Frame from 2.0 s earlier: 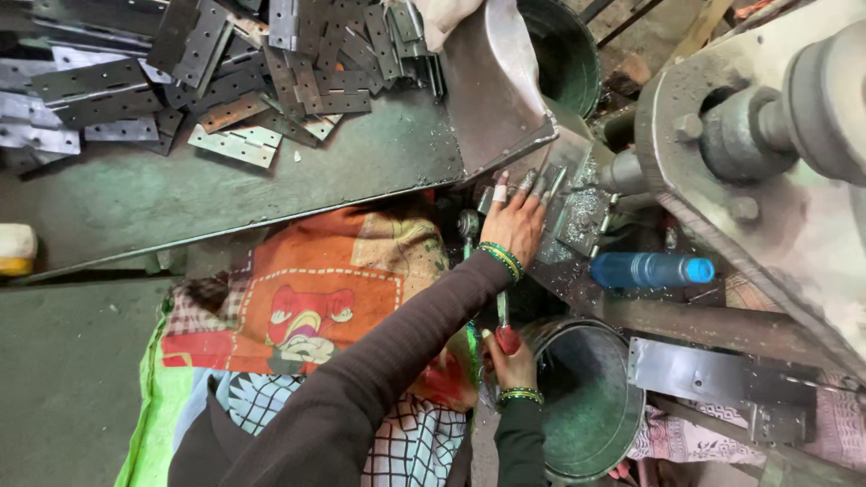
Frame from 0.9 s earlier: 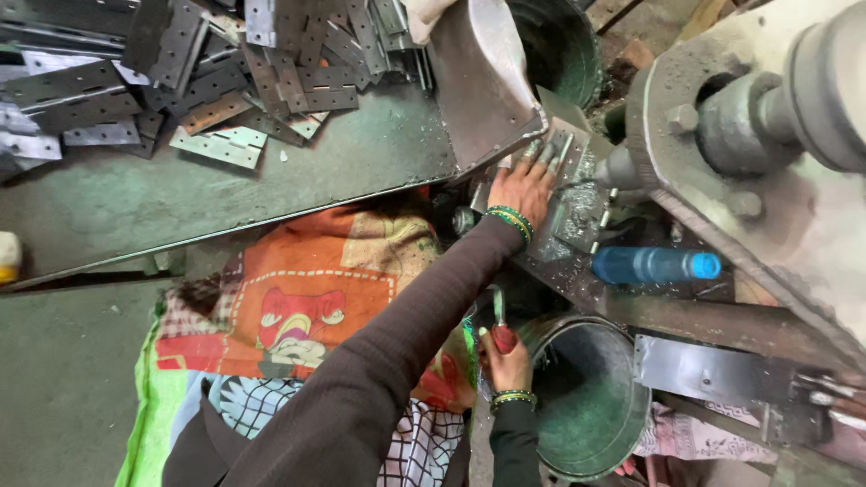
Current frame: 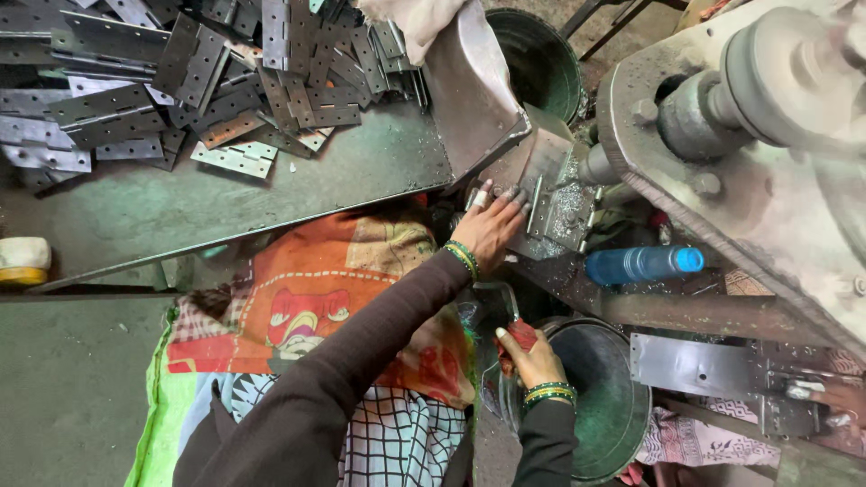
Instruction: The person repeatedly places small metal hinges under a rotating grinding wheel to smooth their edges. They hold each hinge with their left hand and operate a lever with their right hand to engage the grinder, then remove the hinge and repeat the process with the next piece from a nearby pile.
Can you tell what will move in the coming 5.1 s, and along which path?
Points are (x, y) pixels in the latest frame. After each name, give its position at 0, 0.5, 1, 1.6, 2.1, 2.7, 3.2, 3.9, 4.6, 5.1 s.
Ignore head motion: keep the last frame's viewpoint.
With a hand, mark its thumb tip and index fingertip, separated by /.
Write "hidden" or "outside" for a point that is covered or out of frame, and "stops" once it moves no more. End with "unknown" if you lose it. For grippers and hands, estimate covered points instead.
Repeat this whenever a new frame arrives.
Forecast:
metal crank lever with red grip: (513, 306) (518, 305) (514, 321) (499, 317) (503, 319) (506, 319) (517, 312) (509, 314) (499, 316) (512, 312)
perforated steel hinge: (534, 207) (537, 265) (518, 224) (530, 210) (529, 209) (536, 200) (540, 190) (546, 176) stops
left hand: (502, 246)/(522, 209) (516, 268)/(533, 264) (533, 277)/(537, 250) (522, 239)/(529, 208) (519, 244)/(522, 217) (526, 227)/(528, 207) (524, 223)/(530, 198) (531, 210)/(537, 183) (526, 220)/(532, 192) (524, 225)/(530, 204)
right hand: (500, 328)/(516, 336) (510, 327)/(527, 335) (512, 331)/(527, 332) (485, 339)/(506, 342) (494, 340)/(512, 341) (496, 340)/(515, 342) (507, 342)/(518, 354) (496, 338)/(515, 345) (488, 335)/(505, 343) (503, 342)/(511, 355)

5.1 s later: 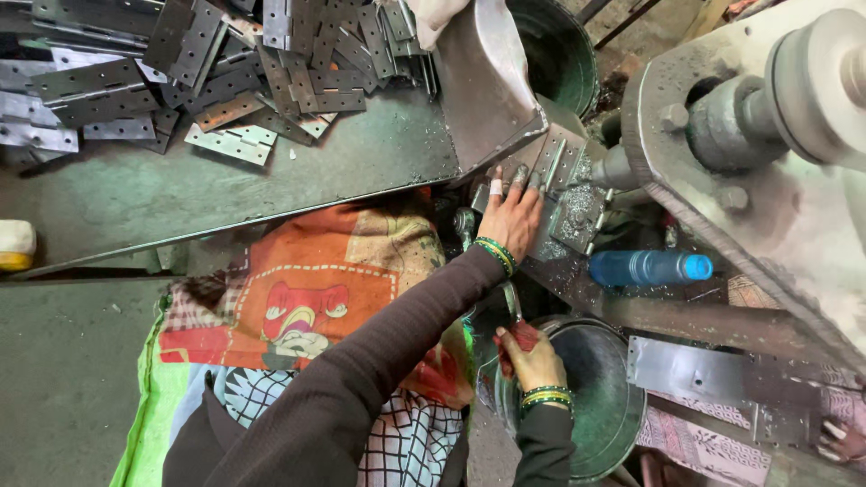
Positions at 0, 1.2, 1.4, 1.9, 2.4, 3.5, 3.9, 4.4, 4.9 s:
metal crank lever with red grip: (513, 306) (500, 282) (500, 282) (498, 284) (498, 289) (496, 312) (513, 302) (507, 305) (496, 310)
perforated steel hinge: (290, 81) (290, 81) (272, 68) (267, 108) (441, 187) (531, 208) stops
left hand: (529, 219)/(536, 197) (345, 119)/(324, 66) (311, 90)/(248, 52) (280, 125)/(255, 112) (413, 206)/(417, 186) (525, 227)/(530, 198) (520, 235)/(526, 207) (520, 233)/(528, 201) (516, 237)/(523, 214)
right hand: (503, 336)/(510, 348) (492, 325)/(509, 333) (492, 326)/(510, 334) (488, 327)/(505, 338) (487, 329)/(508, 335) (482, 331)/(505, 330) (507, 332)/(524, 338) (493, 329)/(497, 336) (481, 331)/(494, 331)

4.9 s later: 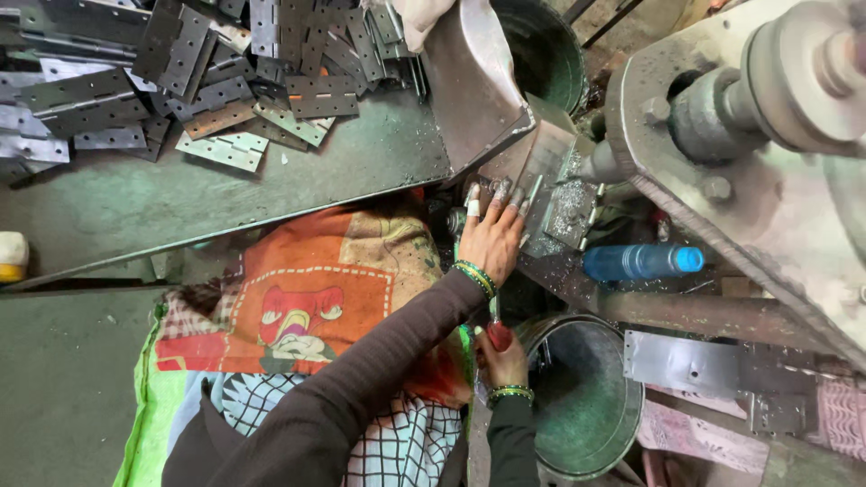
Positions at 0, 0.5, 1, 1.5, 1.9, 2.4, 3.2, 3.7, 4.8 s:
perforated steel hinge: (526, 202) (533, 188) (539, 175) (544, 167) (545, 164) (545, 162) (522, 231) (521, 209) (526, 194)
left hand: (512, 237)/(518, 214) (523, 223)/(527, 196) (526, 207)/(530, 187) (530, 201)/(535, 179) (531, 195)/(539, 173) (533, 190)/(539, 170) (501, 244)/(516, 228) (540, 257)/(540, 237) (515, 246)/(521, 204)
right hand: (480, 332)/(492, 332) (480, 333)/(502, 333) (489, 332)/(510, 334) (496, 337)/(501, 352) (489, 331)/(498, 334) (475, 330)/(491, 332) (493, 326)/(500, 340) (492, 330)/(496, 343) (491, 330)/(498, 347)

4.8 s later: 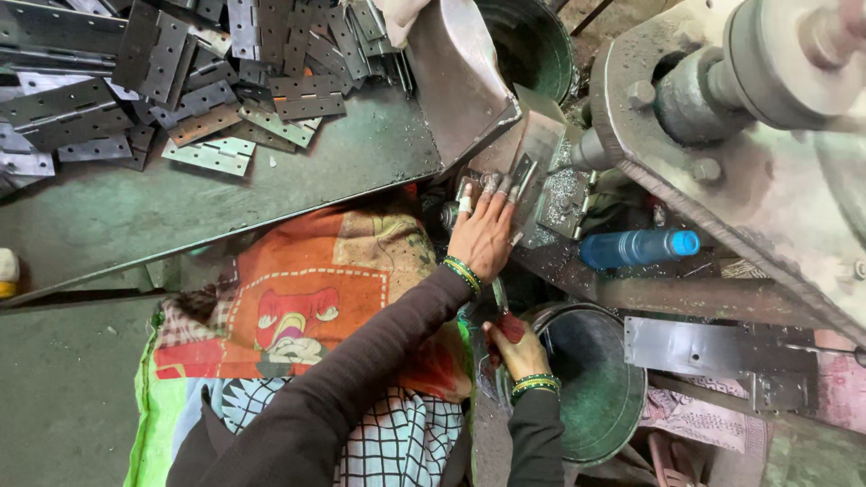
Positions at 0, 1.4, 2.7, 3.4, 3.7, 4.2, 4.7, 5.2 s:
metal crank lever with red grip: (501, 299) (502, 298) (507, 295) (506, 294) (489, 300) (500, 288) (493, 274) (494, 277)
perforated steel hinge: (516, 187) (517, 194) (527, 173) (532, 157) (534, 151) (542, 99) hidden hidden
perforated steel hinge: (309, 97) (309, 97) (309, 97) (309, 97) (309, 97) (309, 97) (309, 97) (335, 132)
left hand: (507, 240)/(511, 197) (509, 229)/(512, 200) (516, 212)/(519, 183) (515, 202)/(523, 176) (516, 198)/(519, 175) (522, 198)/(524, 168) (334, 140)/(309, 88) (341, 156)/(326, 135)
right hand: (488, 325)/(496, 341) (489, 329)/(497, 344) (501, 327)/(510, 334) (498, 325)/(504, 340) (472, 325)/(488, 324) (491, 322)/(509, 328) stops

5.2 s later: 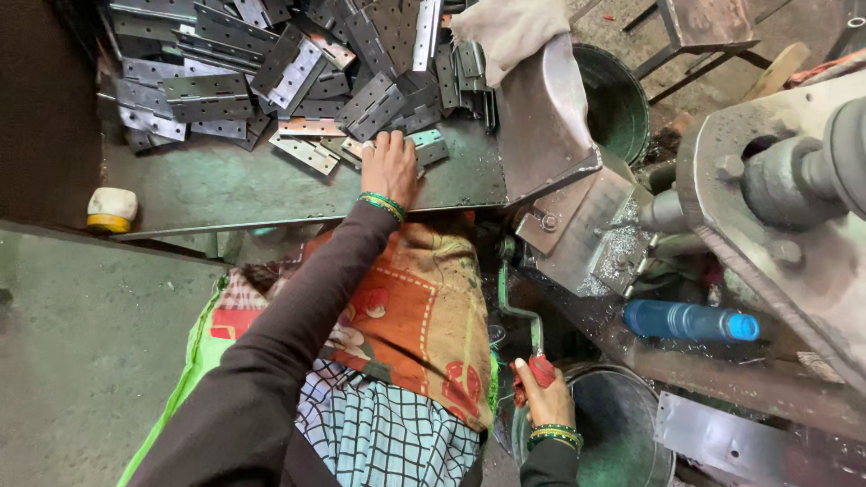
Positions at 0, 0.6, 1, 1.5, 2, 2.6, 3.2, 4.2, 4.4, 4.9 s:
metal crank lever with red grip: (533, 321) (532, 324) (531, 337) (542, 338) (527, 343) (524, 344) (528, 343) (533, 344) (525, 343) (526, 342)
perforated steel hinge: (417, 153) (458, 204) (560, 250) (571, 247) (577, 241) (579, 243) (587, 231) (590, 233) (587, 231) (593, 219)
left hand: (415, 175)/(407, 154) (439, 207)/(433, 199) (550, 263)/(532, 242) (558, 276)/(566, 250) (564, 273)/(575, 243) (558, 270)/(575, 243) (566, 263)/(574, 240) (568, 263)/(582, 233) (564, 262)/(574, 245) (570, 248)/(579, 226)
right hand: (519, 362)/(533, 378) (515, 362)/(537, 370) (516, 365)/(533, 371) (530, 366)/(534, 379) (512, 361)/(523, 362) (504, 365)/(510, 371) (510, 366)/(526, 367) (515, 366)/(529, 373) (504, 363)/(517, 367) (510, 365)/(530, 369)

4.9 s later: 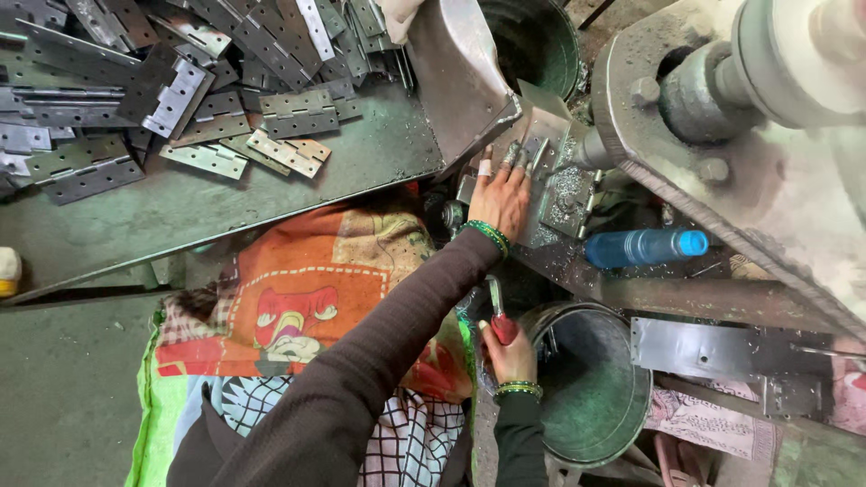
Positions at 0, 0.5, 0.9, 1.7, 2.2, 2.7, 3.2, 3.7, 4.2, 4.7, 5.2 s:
right hand: (483, 324)/(504, 323) (494, 326)/(508, 334) (484, 322)/(498, 322) (492, 326)/(498, 340) (484, 326)/(497, 331) (478, 327)/(493, 327) (481, 323)/(501, 322) (492, 325)/(504, 331) (494, 324)/(499, 336) (486, 326)/(498, 330) (477, 330)/(492, 330)

